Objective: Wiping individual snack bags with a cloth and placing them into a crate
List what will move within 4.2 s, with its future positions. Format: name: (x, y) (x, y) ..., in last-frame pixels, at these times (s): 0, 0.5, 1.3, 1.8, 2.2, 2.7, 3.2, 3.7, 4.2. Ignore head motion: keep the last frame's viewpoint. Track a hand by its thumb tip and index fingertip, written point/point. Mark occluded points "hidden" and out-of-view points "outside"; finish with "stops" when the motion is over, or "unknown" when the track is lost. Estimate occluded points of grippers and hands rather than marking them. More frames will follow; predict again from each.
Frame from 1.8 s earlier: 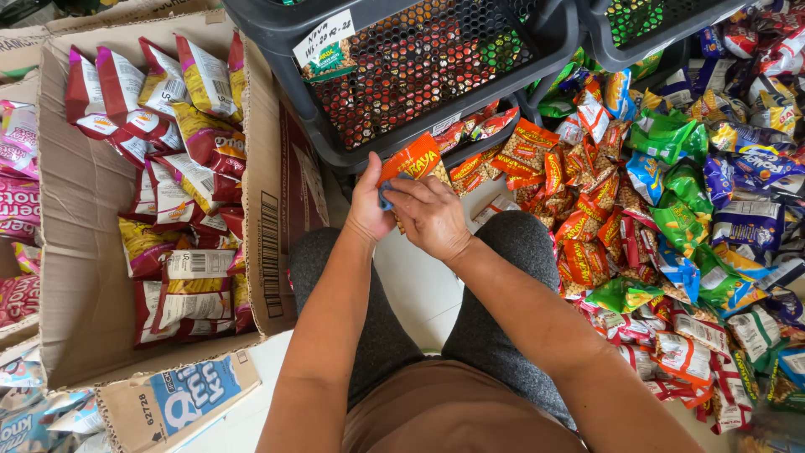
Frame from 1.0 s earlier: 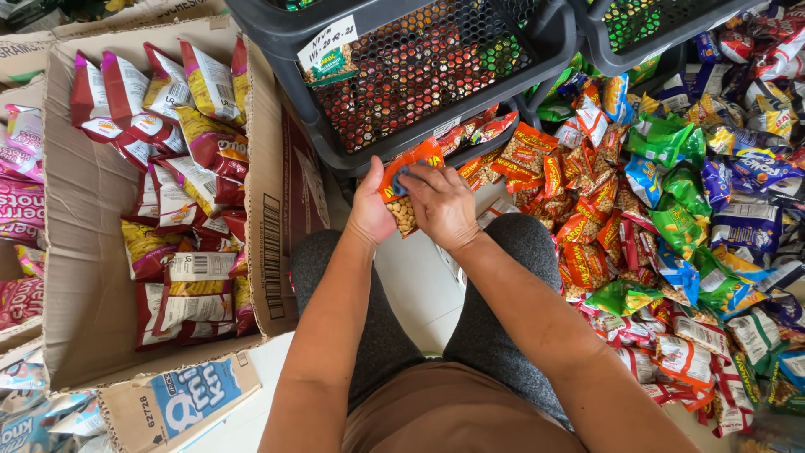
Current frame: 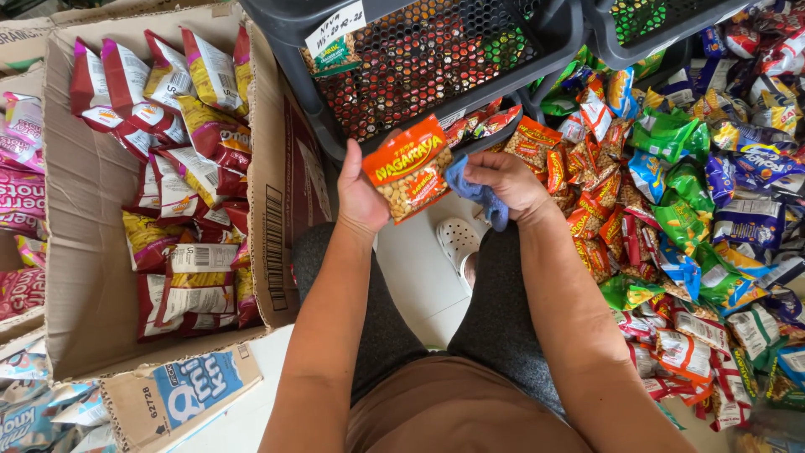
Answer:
orange Nagaraya snack bag: (410, 170) (410, 164) (404, 161) (406, 159) (394, 148) (397, 151) (398, 150) (384, 144) (411, 165)
blue cloth: (475, 189) (473, 181) (426, 160) (404, 178) (389, 202) (444, 161) (401, 199) (405, 209) (454, 153)
left hand: (351, 141)/(404, 132) (415, 175)/(414, 146) (398, 153)/(421, 148) (378, 143)/(422, 144) (351, 140)/(396, 133) (353, 139)/(398, 130) (359, 146)/(401, 138) (334, 138)/(381, 125) (379, 152)/(421, 147)
right hand: (460, 172)/(457, 163) (464, 161)/(463, 155) (429, 165)/(428, 153) (408, 186)/(406, 175) (395, 211)/(388, 205) (453, 162)/(450, 153) (405, 204)/(400, 198) (407, 211)/(405, 212) (457, 158)/(460, 152)

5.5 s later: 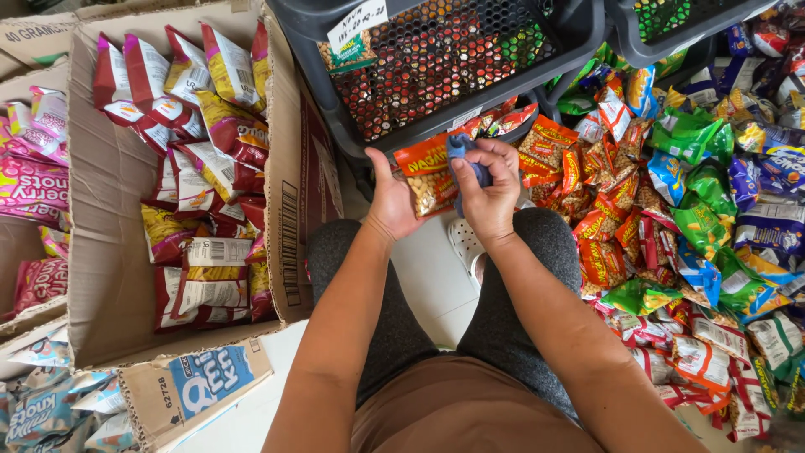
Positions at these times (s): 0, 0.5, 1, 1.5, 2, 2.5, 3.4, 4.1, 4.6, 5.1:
orange Nagaraya snack bag: (431, 174) (434, 166) (436, 167) (418, 152) (408, 151) (403, 141) (412, 149) (436, 181) (435, 186) (426, 185)
blue cloth: (460, 156) (429, 169) (412, 184) (399, 202) (454, 152) (410, 191) (461, 152) (472, 138) (462, 141) (452, 144)
left hand: (363, 146)/(452, 146) (355, 152)/(445, 159) (360, 146)/(450, 165) (333, 140)/(422, 133) (398, 148)/(419, 138) (387, 145)/(413, 137) (394, 148)/(418, 137) (433, 183)/(447, 164) (433, 184)/(448, 166) (428, 182)/(445, 174)
right hand: (458, 160)/(468, 157) (422, 194)/(427, 168) (415, 199)/(410, 192) (402, 221)/(396, 213) (456, 164)/(457, 156) (412, 204)/(410, 201) (468, 160)/(466, 152) (480, 146)/(479, 137) (468, 150)/(468, 140) (450, 155)/(454, 141)

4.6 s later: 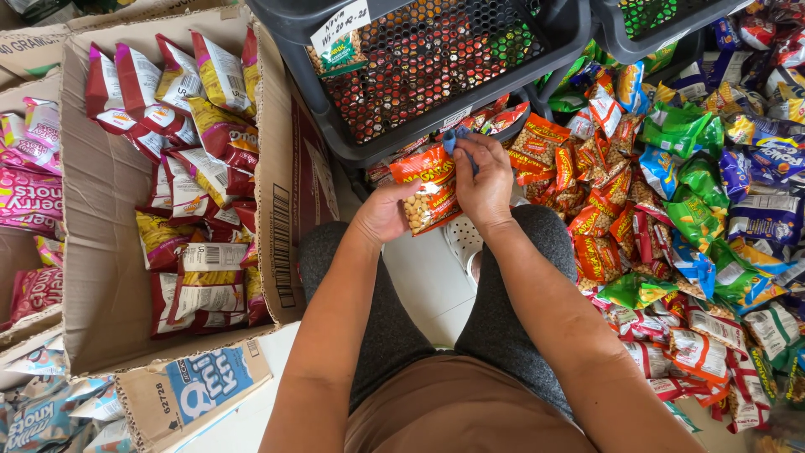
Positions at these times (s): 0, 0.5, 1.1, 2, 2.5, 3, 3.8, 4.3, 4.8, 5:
orange Nagaraya snack bag: (428, 186) (419, 185) (427, 175) (423, 191) (422, 183) (417, 173) (397, 161) (386, 151) (392, 158) (395, 159)
blue cloth: (453, 141) (442, 144) (410, 179) (441, 149) (404, 173) (405, 177) (444, 155) (390, 210) (427, 167) (422, 172)
left hand: (425, 184)/(440, 166) (420, 182)/(437, 174) (360, 153)/(426, 151) (417, 170)/(441, 162) (362, 147)/(431, 160) (367, 140)/(421, 147) (362, 149)/(389, 138) (344, 144)/(373, 131) (360, 145)/(393, 134) (360, 143)/(392, 133)
right hand: (459, 149)/(459, 140) (441, 155)/(445, 140) (410, 194)/(408, 183) (444, 163)/(444, 147) (406, 189)/(400, 173) (407, 196)/(400, 182) (445, 171)/(447, 159) (391, 228)/(385, 219) (433, 181)/(430, 169) (424, 189)/(418, 179)

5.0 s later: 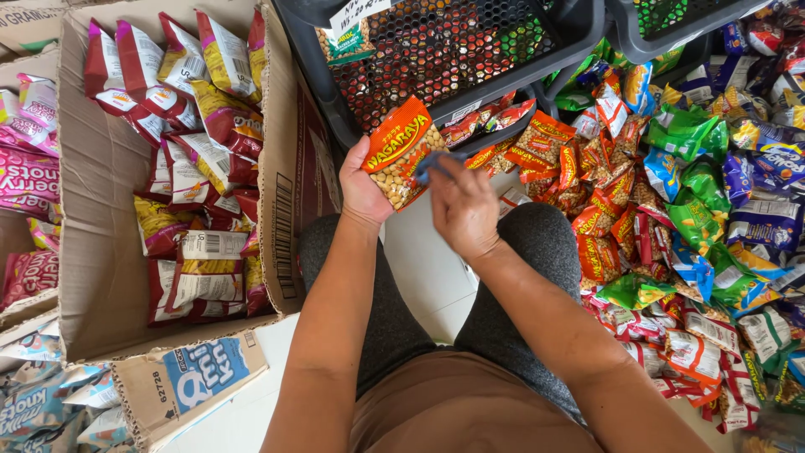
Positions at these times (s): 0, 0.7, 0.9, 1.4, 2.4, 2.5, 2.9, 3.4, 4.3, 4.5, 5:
orange Nagaraya snack bag: (402, 152) (422, 173) (417, 169) (439, 172) (427, 182) (431, 183) (426, 187) (432, 175) (427, 175) (425, 172) (422, 181)
blue cloth: (430, 166) (465, 137) (421, 168) (483, 216) (447, 141) (459, 136) (445, 141) (414, 163) (417, 165) (459, 139) (445, 144)
left hand: (368, 134)/(401, 126) (396, 139)/(429, 136) (377, 143)/(430, 145) (394, 133)/(392, 133) (415, 159)/(435, 159) (422, 159)/(445, 160) (408, 146)/(444, 156) (369, 145)/(444, 153) (400, 143)/(430, 159) (397, 135)/(436, 143) (403, 144)/(433, 151)
right hand: (432, 184)/(426, 173) (466, 150)/(466, 138) (415, 185)/(419, 173) (463, 169)/(457, 167) (448, 158)/(443, 142) (461, 149)/(461, 135) (448, 157)/(448, 140) (416, 182)/(411, 166) (426, 182)/(417, 163) (462, 152)/(454, 135) (448, 161)/(445, 144)

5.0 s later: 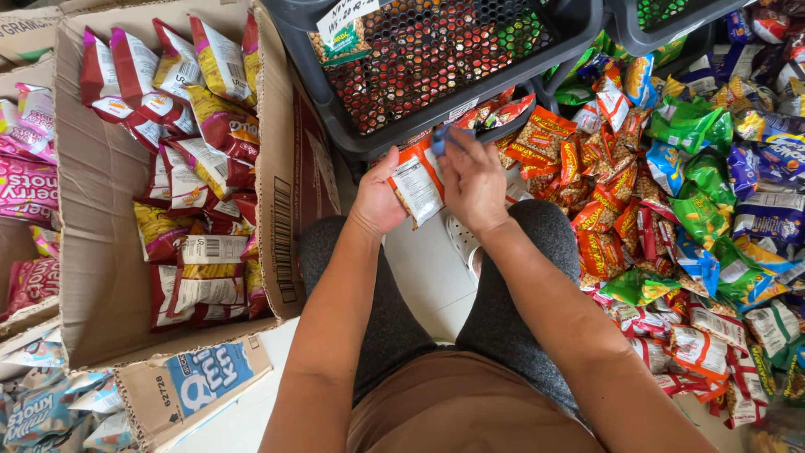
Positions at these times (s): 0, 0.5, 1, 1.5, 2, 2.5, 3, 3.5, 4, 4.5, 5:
orange Nagaraya snack bag: (419, 179) (414, 152) (400, 146) (397, 149) (404, 152) (404, 145) (410, 145) (404, 144) (400, 144) (406, 143) (408, 147)
blue cloth: (441, 141) (401, 195) (430, 165) (458, 142) (469, 166) (463, 165) (470, 166) (483, 150) (432, 161) (453, 144) (462, 145)
left hand: (399, 142)/(429, 149) (376, 135)/(411, 139) (351, 132)/(390, 122) (344, 138)/(385, 126) (353, 145)/(382, 124) (405, 155)/(412, 140) (408, 150)/(416, 144) (404, 146)/(415, 146) (400, 152)/(407, 151) (411, 147)/(420, 148) (416, 155)/(419, 149)
right hand: (444, 158)/(442, 141) (406, 214)/(393, 203) (427, 186)/(422, 172) (449, 159)/(449, 141) (481, 148)/(483, 130) (447, 153)/(460, 146) (458, 144)/(470, 148) (486, 131)/(488, 127) (431, 170)/(434, 152) (458, 151)/(452, 139) (468, 151)/(464, 137)

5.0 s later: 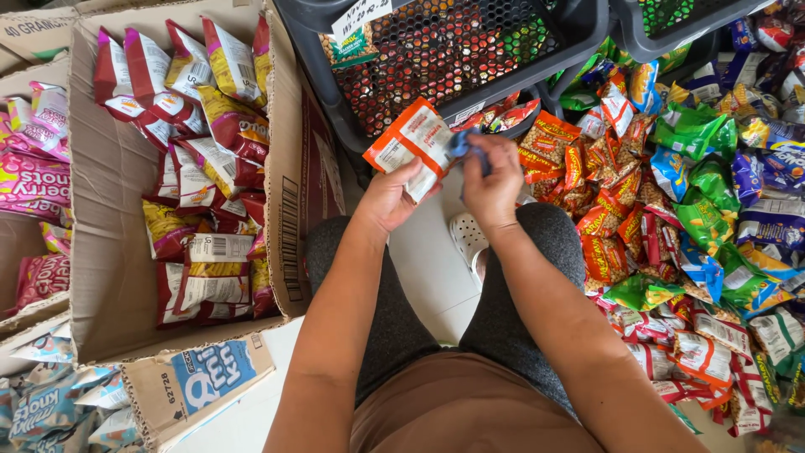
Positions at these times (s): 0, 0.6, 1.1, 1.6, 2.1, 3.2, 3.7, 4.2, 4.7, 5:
orange Nagaraya snack bag: (414, 148) (431, 164) (432, 176) (437, 168) (437, 176) (425, 161) (422, 157) (427, 160) (424, 167) (420, 150)
blue cloth: (468, 147) (456, 156) (457, 148) (489, 168) (483, 169) (499, 155) (475, 177) (477, 134) (431, 149) (411, 164)
left hand: (422, 156)/(425, 151) (441, 185)/(440, 169) (444, 200)/(445, 177) (441, 194)/(441, 169) (441, 199)/(445, 175) (432, 180)/(432, 156) (434, 174)/(431, 150) (437, 182)/(435, 157) (435, 198)/(443, 166) (351, 144)/(433, 140)
right hand: (473, 153)/(469, 140) (463, 164)/(457, 147) (465, 156)/(459, 141) (480, 155)/(478, 139) (452, 144)/(461, 158) (495, 122)/(493, 139) (453, 173)/(458, 164) (467, 146)/(470, 133) (426, 170)/(420, 146) (403, 194)/(397, 164)

